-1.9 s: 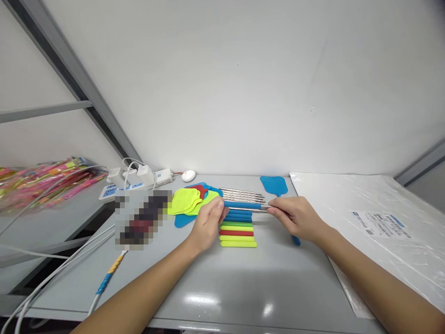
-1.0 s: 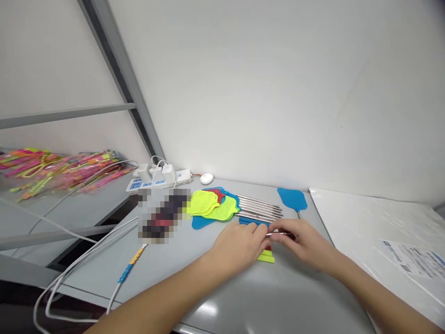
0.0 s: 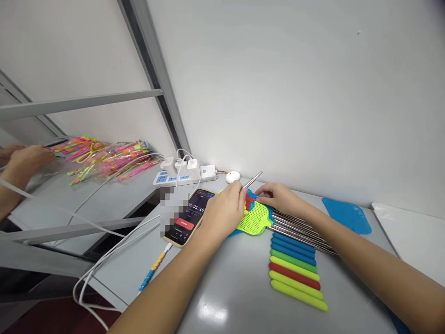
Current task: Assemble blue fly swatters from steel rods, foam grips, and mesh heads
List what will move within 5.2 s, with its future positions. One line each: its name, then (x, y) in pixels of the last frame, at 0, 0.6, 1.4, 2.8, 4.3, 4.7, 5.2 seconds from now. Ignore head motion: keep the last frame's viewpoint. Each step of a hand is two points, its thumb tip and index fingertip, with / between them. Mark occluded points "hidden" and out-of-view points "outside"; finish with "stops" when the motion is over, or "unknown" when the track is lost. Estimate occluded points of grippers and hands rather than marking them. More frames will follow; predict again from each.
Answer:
steel rod with blue foam grip: (245, 187) (240, 189) (251, 197) (352, 281) (324, 279) (328, 288) (328, 288)
blue mesh swatter head: (256, 199) (251, 196) (311, 215) (429, 253) (396, 266) (375, 233) (357, 243)
left hand: (245, 191)/(241, 197) (240, 190)/(237, 195) (252, 197)/(248, 206) (323, 270)/(316, 274) (308, 267)/(308, 260) (302, 247)/(300, 221) (270, 219)/(262, 197)
right hand: (257, 199)/(256, 198) (255, 202)/(259, 205) (341, 210)/(339, 224) (410, 263)/(394, 266) (382, 279)/(361, 254) (402, 262)/(383, 225) (368, 261)/(352, 233)

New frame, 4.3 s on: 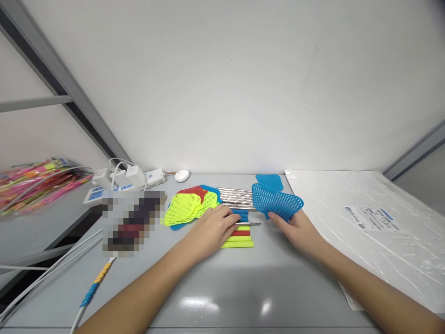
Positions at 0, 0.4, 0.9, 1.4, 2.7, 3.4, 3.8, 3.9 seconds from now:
steel rod with blue foam grip: (236, 224) (234, 226) (234, 226) (234, 226) (234, 226) (234, 226) (240, 228) (244, 228)
blue mesh swatter head: (276, 202) (277, 189) (270, 200) (273, 200) (283, 198) (302, 257) (301, 258) (301, 254)
lime green foam grip: (237, 244) (237, 244) (237, 244) (237, 244) (238, 277) (245, 249) stops
left hand: (237, 225)/(240, 221) (231, 212)/(231, 196) (213, 202)/(207, 188) (224, 208)/(223, 191) (255, 260)/(247, 250) (250, 252)/(248, 246) (250, 254)/(246, 242) (250, 255)/(246, 241)
right hand: (271, 212)/(264, 203) (290, 201)/(280, 183) (277, 209)/(268, 194) (276, 208)/(272, 191) (288, 199)/(287, 209) (298, 218)/(292, 227) (261, 230)/(262, 231) (260, 228)/(263, 232)

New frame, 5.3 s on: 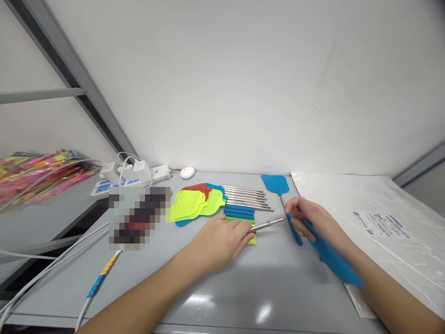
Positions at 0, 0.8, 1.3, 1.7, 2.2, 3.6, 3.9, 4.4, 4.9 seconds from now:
steel rod with blue foam grip: (253, 229) (264, 240) (265, 236) (266, 235) (264, 234) (245, 221) (245, 221) (244, 217) (244, 210)
blue mesh swatter head: (335, 262) (325, 228) (325, 223) (320, 221) (318, 222) (293, 226) (292, 226) (291, 228) (296, 214)
left hand: (251, 235)/(244, 238) (257, 247)/(250, 249) (256, 242)/(253, 241) (255, 242)/(256, 236) (254, 239)/(252, 237) (239, 223)/(230, 226) (235, 219)/(229, 222) (229, 215)/(233, 219) (235, 213)/(232, 211)
right hand: (301, 196)/(290, 215) (356, 185)/(331, 206) (340, 184)/(330, 207) (319, 192)/(327, 207) (317, 195)/(324, 207) (287, 216)/(289, 213) (285, 215)/(287, 213) (283, 215)/(282, 211) (304, 187)/(279, 199)

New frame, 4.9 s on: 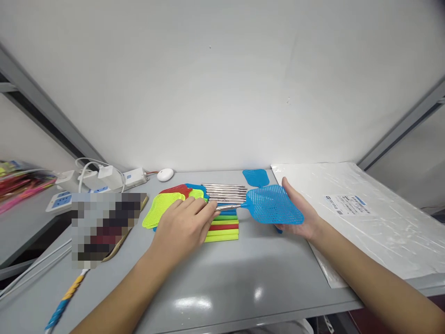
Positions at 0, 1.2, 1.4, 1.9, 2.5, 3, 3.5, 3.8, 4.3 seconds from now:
steel rod with blue foam grip: (218, 209) (229, 251) (228, 251) (234, 239) (229, 239) (232, 239) (241, 226) (242, 231) (240, 233)
blue mesh swatter head: (274, 206) (268, 196) (269, 197) (267, 195) (269, 196) (277, 189) (300, 170) (301, 174) (305, 172)
left hand: (214, 213)/(212, 211) (243, 227)/(250, 248) (243, 228)/(247, 250) (241, 226)/(242, 247) (241, 225)/(239, 240) (242, 227)/(240, 242) (240, 226)/(235, 243) (242, 231)/(243, 247) (243, 229)/(245, 247)
right hand: (279, 179)/(258, 193) (249, 218)/(249, 231) (255, 208)/(247, 218) (251, 208)/(244, 218) (249, 212)/(253, 219) (250, 214)/(250, 217) (275, 184)/(269, 192) (249, 221)/(246, 224) (250, 219)/(246, 227)

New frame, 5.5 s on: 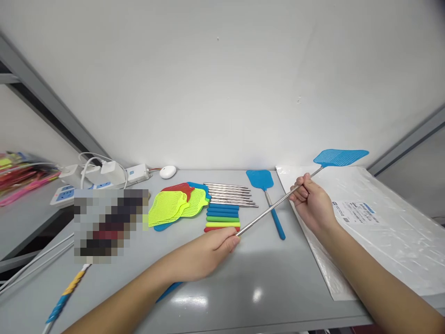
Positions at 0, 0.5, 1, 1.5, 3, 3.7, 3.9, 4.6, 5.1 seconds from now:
steel rod with blue foam grip: (249, 225) (256, 214) (260, 199) (255, 191) (220, 198) (237, 197) (266, 216) (301, 189) (283, 199)
blue mesh swatter head: (340, 158) (369, 169) (372, 155) (411, 168) (342, 179) (344, 179) (349, 180) (367, 185) (382, 189)
left hand: (239, 237)/(232, 253) (225, 228)/(224, 233) (226, 216)/(214, 222) (198, 203)/(181, 207) (198, 200)/(192, 204) (195, 197)/(190, 204) (219, 213)/(218, 213) (199, 202)/(200, 205) (182, 189)/(185, 195)
right hand: (305, 173)/(299, 183) (260, 209)/(252, 215) (288, 184)/(279, 192) (306, 176)/(298, 183) (280, 184)/(274, 194) (291, 181)/(286, 190) (265, 202)/(259, 211) (291, 179)/(289, 191) (271, 192)/(270, 202)

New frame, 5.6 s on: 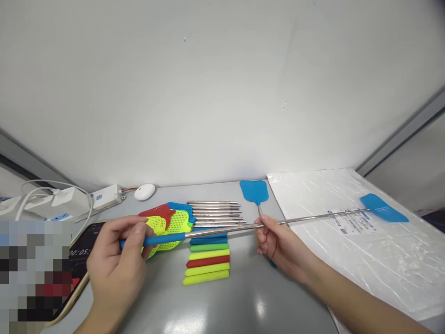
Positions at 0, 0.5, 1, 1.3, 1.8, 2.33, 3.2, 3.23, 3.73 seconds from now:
steel rod with blue foam grip: (268, 225) (277, 228) (294, 229) (279, 213) (272, 217) (277, 221) (250, 211) (250, 211) (232, 218)
blue mesh swatter head: (382, 208) (392, 204) (391, 196) (367, 189) (362, 194) (358, 199) (339, 187) (339, 187) (338, 205)
left hand: (141, 225)/(143, 222) (170, 240)/(173, 238) (205, 257)/(205, 254) (186, 239)/(185, 237) (179, 231)/(177, 236) (190, 242)/(188, 244) (162, 221)/(164, 234) (160, 220)/(162, 233) (121, 219)/(128, 235)
right hand: (264, 215)/(257, 223) (261, 223)/(264, 232) (252, 240)/(253, 239) (271, 211)/(264, 213) (268, 216)/(261, 217) (262, 223)/(255, 225) (297, 190)/(287, 197) (298, 190)/(289, 197) (305, 197)/(293, 205)

